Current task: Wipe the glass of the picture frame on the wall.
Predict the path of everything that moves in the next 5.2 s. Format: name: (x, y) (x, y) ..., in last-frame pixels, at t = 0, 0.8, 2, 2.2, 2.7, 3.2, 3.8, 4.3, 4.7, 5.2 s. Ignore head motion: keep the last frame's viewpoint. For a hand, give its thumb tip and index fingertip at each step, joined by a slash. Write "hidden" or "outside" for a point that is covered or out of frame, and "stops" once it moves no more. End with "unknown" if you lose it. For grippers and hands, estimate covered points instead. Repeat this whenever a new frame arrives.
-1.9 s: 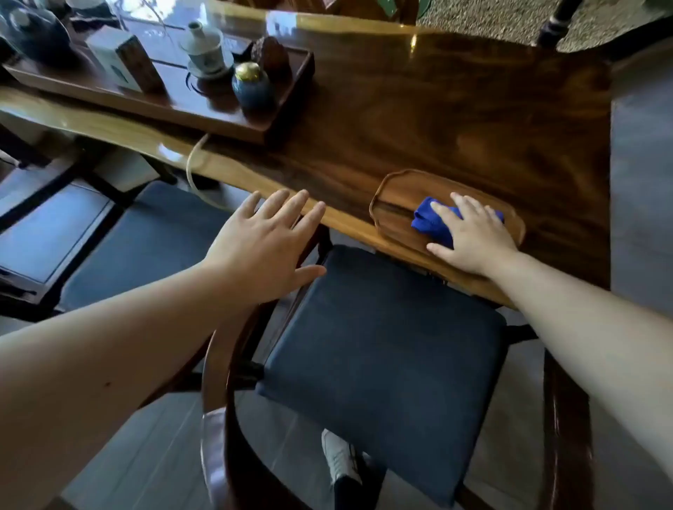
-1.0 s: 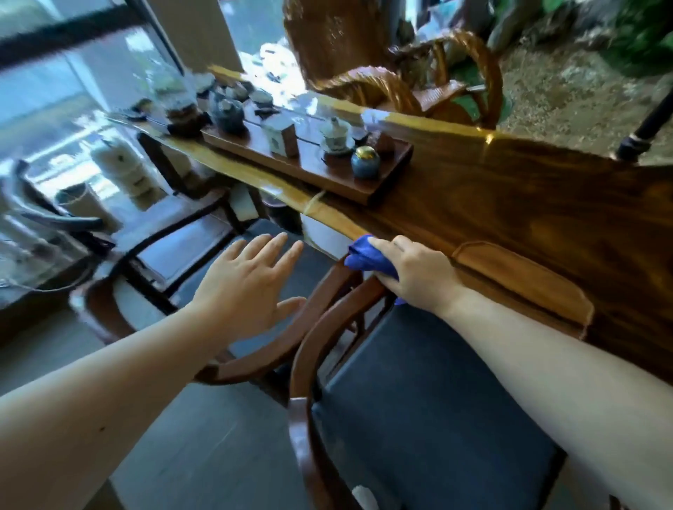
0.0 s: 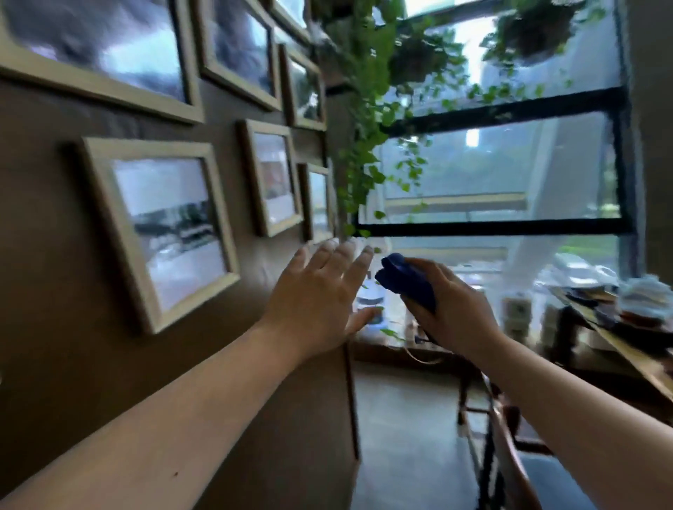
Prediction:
blue cloth: (406, 281) (72, 208) outside outside outside outside outside hidden outside outside
left hand: (377, 307)/(363, 247) outside unknown
right hand: (403, 299)/(403, 258) (73, 241)/(58, 175) outside outside outside outside outside unknown

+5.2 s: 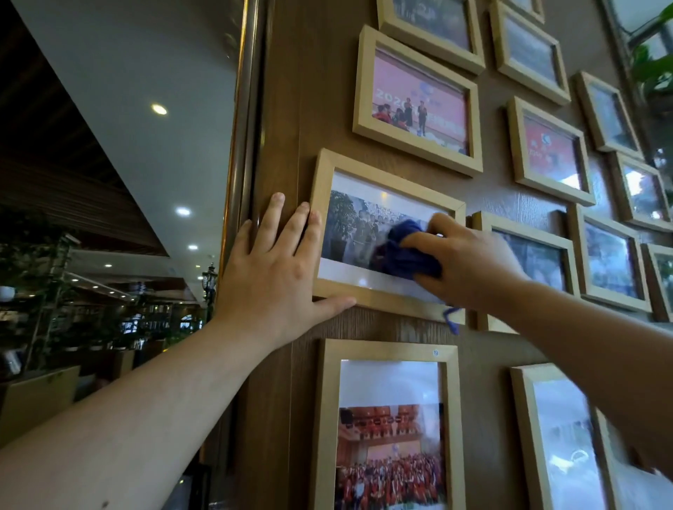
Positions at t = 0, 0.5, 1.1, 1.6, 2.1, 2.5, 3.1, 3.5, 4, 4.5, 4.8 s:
blue cloth: (406, 252) (342, 257) (430, 295) (530, 254) (498, 250) (547, 263) (563, 280) (515, 299) (572, 322) (568, 329) (600, 382)
left hand: (358, 291)/(314, 212) (357, 293)/(313, 212) (359, 293)/(310, 215) (438, 288)/(401, 223) (537, 321)/(482, 248) (534, 325)/(480, 251) (541, 322)/(485, 247) (539, 321)/(481, 250) (545, 324)/(487, 245) (542, 325)/(500, 253) (585, 425)/(552, 345)
right hand: (415, 277)/(407, 243) (336, 282)/(329, 248) (429, 307)/(423, 290) (534, 267)/(528, 240) (501, 263)/(503, 236) (547, 274)/(550, 249) (567, 291)/(563, 270) (514, 313)/(496, 287) (573, 325)/(561, 316) (577, 341)/(553, 318) (604, 397)/(593, 367)

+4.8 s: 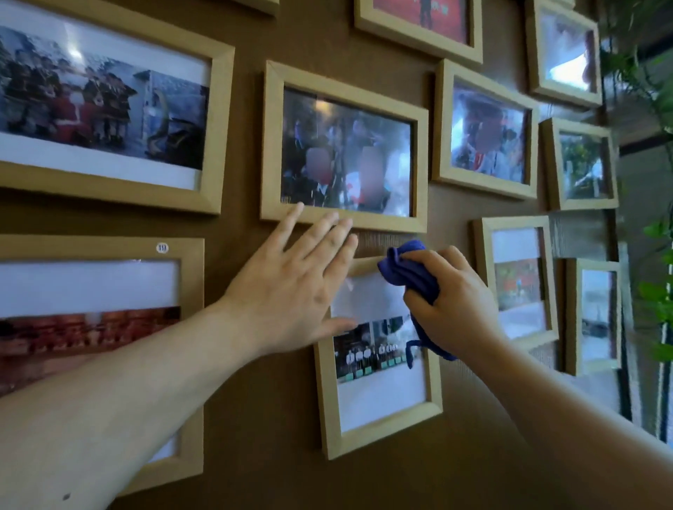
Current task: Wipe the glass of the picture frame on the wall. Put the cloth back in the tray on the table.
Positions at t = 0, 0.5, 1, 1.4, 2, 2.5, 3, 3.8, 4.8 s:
blue cloth: (408, 271) (357, 298) (392, 321) (416, 329) (411, 359) (371, 435) (424, 407) outside hidden
left hand: (358, 317)/(345, 232) (333, 344)/(329, 264) (333, 343)/(330, 260) (335, 344)/(331, 259) (333, 343)/(327, 260) (331, 345)/(329, 261) (334, 344)/(331, 261) outside/(524, 486) unknown
right hand: (408, 287)/(404, 255) (356, 323)/(361, 286) (386, 349)/(386, 310) (417, 349)/(414, 316) (415, 385)/(405, 351) (377, 455)/(353, 418) (430, 420)/(426, 400) outside unknown

